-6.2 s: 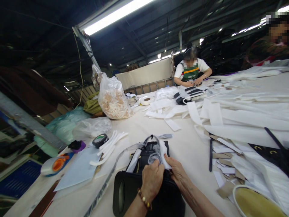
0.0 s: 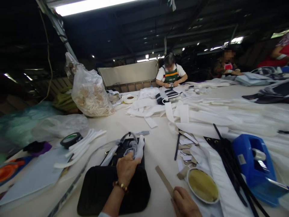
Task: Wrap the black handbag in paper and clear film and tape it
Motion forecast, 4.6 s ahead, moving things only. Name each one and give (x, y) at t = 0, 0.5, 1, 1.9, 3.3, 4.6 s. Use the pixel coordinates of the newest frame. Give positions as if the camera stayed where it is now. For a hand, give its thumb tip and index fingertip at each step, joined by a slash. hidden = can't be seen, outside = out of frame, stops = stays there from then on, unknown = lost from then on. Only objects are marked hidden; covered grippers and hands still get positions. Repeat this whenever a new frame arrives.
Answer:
brown and white cardboard strip: (164, 180) (163, 184) (166, 188) (160, 184) (141, 158) hidden
left hand: (137, 159)/(134, 163) (137, 159)/(133, 163) (137, 159)/(134, 163) (137, 159)/(134, 163) (135, 162)/(131, 165) (133, 164)/(130, 158)
right hand: (175, 197)/(171, 199) (172, 190)/(173, 197) (196, 190)/(192, 182) (168, 191)/(165, 191) (139, 163)/(139, 165) (134, 164)/(132, 166)

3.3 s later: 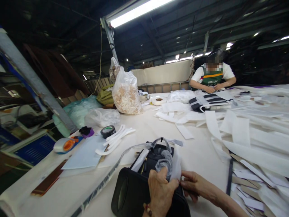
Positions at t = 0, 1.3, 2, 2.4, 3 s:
white foam wrapping piece: (176, 165) (175, 163) (175, 163) (176, 163) (170, 151)
left hand: (173, 180)/(168, 183) (171, 182)/(165, 171) (172, 182)/(159, 163) (172, 181)/(165, 170) (171, 178)/(165, 171)
right hand: (179, 184)/(177, 185) (171, 182)/(168, 183) (171, 180)/(166, 180) (179, 173)/(181, 171) (169, 167)/(163, 173)

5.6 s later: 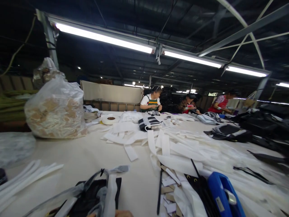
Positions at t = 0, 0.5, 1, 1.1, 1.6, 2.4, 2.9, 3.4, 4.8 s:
white foam wrapping piece: hidden (112, 197) (111, 204) (114, 200) (111, 204) (113, 200) (113, 200) (115, 201) (115, 199)
coiled strap in clear film: hidden hidden hidden (103, 201) (98, 206) (99, 204) stops

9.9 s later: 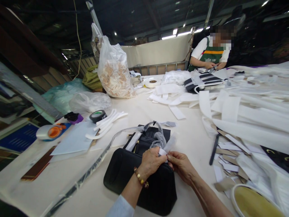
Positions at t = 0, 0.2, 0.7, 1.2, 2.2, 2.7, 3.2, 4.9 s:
right hand: (167, 155)/(168, 161) (166, 155)/(168, 160) (167, 155)/(169, 161) (166, 154)/(169, 159) (168, 158)/(169, 159) (167, 155)/(170, 161) (168, 153)/(169, 159) outside

